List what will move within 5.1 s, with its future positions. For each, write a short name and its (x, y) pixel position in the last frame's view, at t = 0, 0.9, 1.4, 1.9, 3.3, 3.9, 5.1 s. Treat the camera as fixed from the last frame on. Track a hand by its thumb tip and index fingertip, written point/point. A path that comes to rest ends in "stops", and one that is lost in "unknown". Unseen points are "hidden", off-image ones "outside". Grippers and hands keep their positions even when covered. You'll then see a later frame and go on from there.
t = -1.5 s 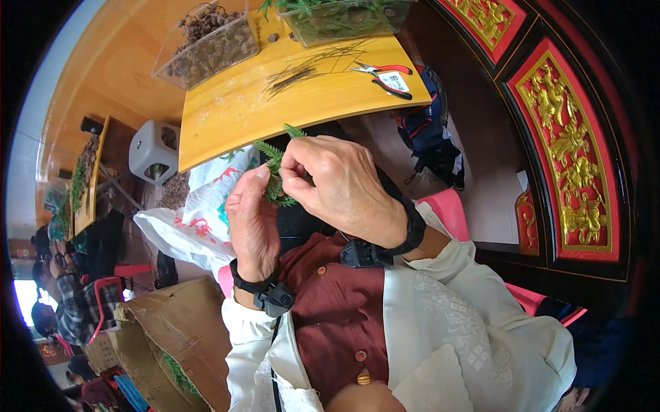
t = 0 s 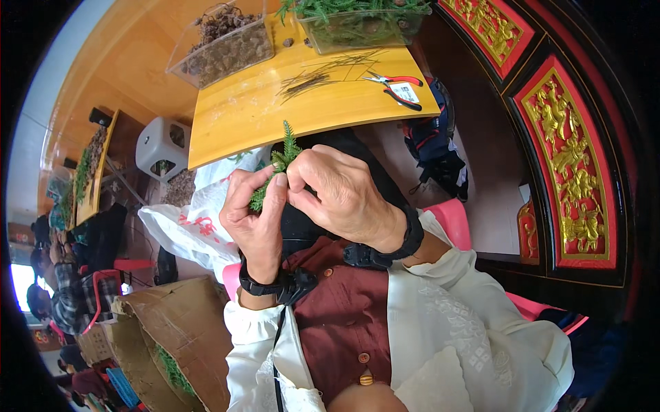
green sprig bunch with pine cone: (278, 170) (304, 177) (300, 200) (297, 184) (288, 186) (283, 197) (286, 186)
red and black needle-nose pliers: (392, 87) (392, 87) (392, 87) (392, 87) (301, 130) (307, 144) (313, 164)
left hand: (279, 180)/(274, 170) (298, 175)/(295, 165) (292, 177)/(296, 175) (285, 171)/(287, 167) (277, 174)/(278, 173) (272, 177)/(277, 176) (276, 169)/(276, 171)
right hand: (292, 186)/(302, 181) (305, 160)/(306, 154) (303, 169)/(300, 163) (335, 126)/(340, 112) (286, 161)/(294, 139) (306, 175)/(304, 156) (338, 175)/(335, 168)

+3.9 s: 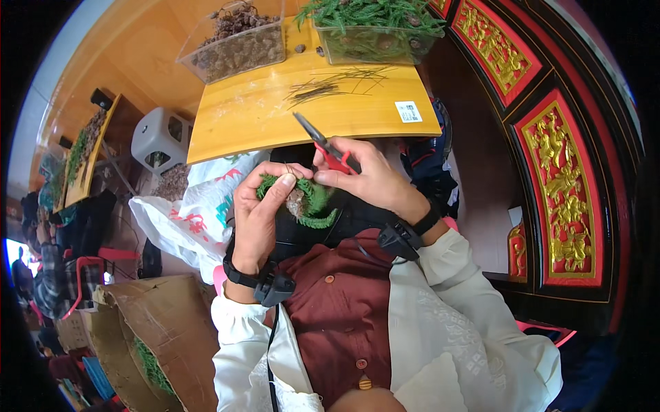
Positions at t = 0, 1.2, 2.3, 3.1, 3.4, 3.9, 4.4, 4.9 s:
green sprig bunch with pine cone: (299, 198) (296, 189) (293, 192) (291, 197) (283, 218) (276, 229) (282, 213) (281, 225)
red and black needle-nose pliers: (327, 148) (327, 169) (324, 171) (318, 172) (327, 169) (322, 178) (323, 169) (324, 176)
left hand: (290, 177)/(294, 177) (289, 171)/(287, 173) (286, 173)/(285, 173) (288, 174)/(286, 175) (280, 178)/(282, 176) (280, 191)/(285, 192) (279, 173)/(280, 172) (287, 187)/(291, 184)
right hand: (320, 179)/(318, 160) (348, 182)/(345, 176) (333, 188)/(331, 173) (332, 190)/(329, 174) (333, 180)/(326, 157) (332, 187)/(321, 172) (329, 182)/(326, 166) (330, 184)/(329, 170)

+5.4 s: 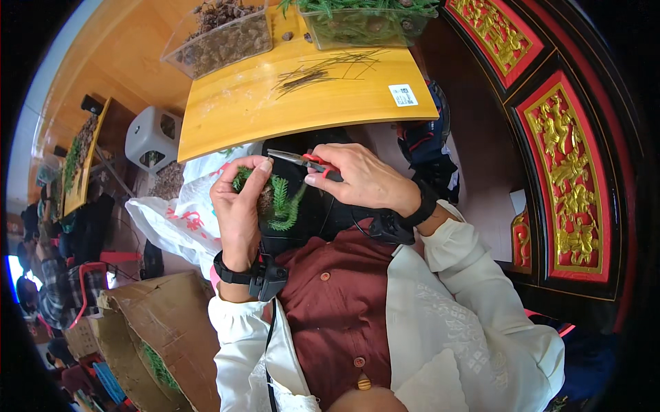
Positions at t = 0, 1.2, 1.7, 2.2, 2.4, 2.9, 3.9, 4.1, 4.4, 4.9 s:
green sprig bunch with pine cone: (272, 196) (289, 203) (275, 180) (278, 178) (276, 179) (235, 196) (201, 213) (199, 218) (198, 210) (199, 202)
red and black needle-nose pliers: (309, 163) (312, 160) (306, 161) (307, 165) (303, 164) (260, 176) (217, 184) (212, 176) (192, 176) (226, 175)
left hand: (267, 164)/(268, 165) (276, 172)/(280, 168) (261, 160)/(261, 154) (264, 157)/(264, 154) (262, 159)/(262, 156) (221, 176)/(223, 174) (182, 194)/(186, 187) (176, 195)/(185, 188) (176, 188)/(183, 180) (179, 190)/(182, 176)
right hand: (310, 182)/(325, 168) (320, 175)/(322, 157) (315, 188)/(321, 165) (314, 185)/(318, 167) (308, 187)/(315, 170) (266, 202)/(273, 182) (226, 209)/(230, 184) (230, 194)/(219, 167) (222, 165)/(182, 155) (238, 198)/(231, 164)

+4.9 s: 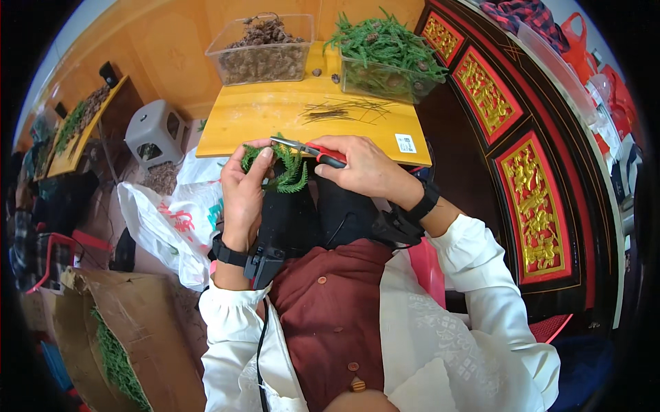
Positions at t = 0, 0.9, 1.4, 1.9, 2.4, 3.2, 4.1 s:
green sprig bunch with pine cone: (280, 167) (295, 183) (297, 181) (301, 178) (302, 181) (309, 184) (299, 181)
red and black needle-nose pliers: (312, 151) (328, 161) (331, 163) (331, 163) (336, 166) (341, 163) (327, 161)
left hand: (268, 151)/(271, 142) (281, 153)/(282, 152) (286, 152)/(286, 148) (285, 155)/(285, 148) (289, 158)/(288, 153) (294, 161)/(290, 158) (283, 159)/(280, 155)
right hand: (322, 170)/(315, 147) (336, 189)/(320, 159) (338, 193)/(322, 165) (338, 189)/(328, 162) (342, 190)/(341, 161) (350, 183)/(345, 158) (336, 181)/(331, 150)

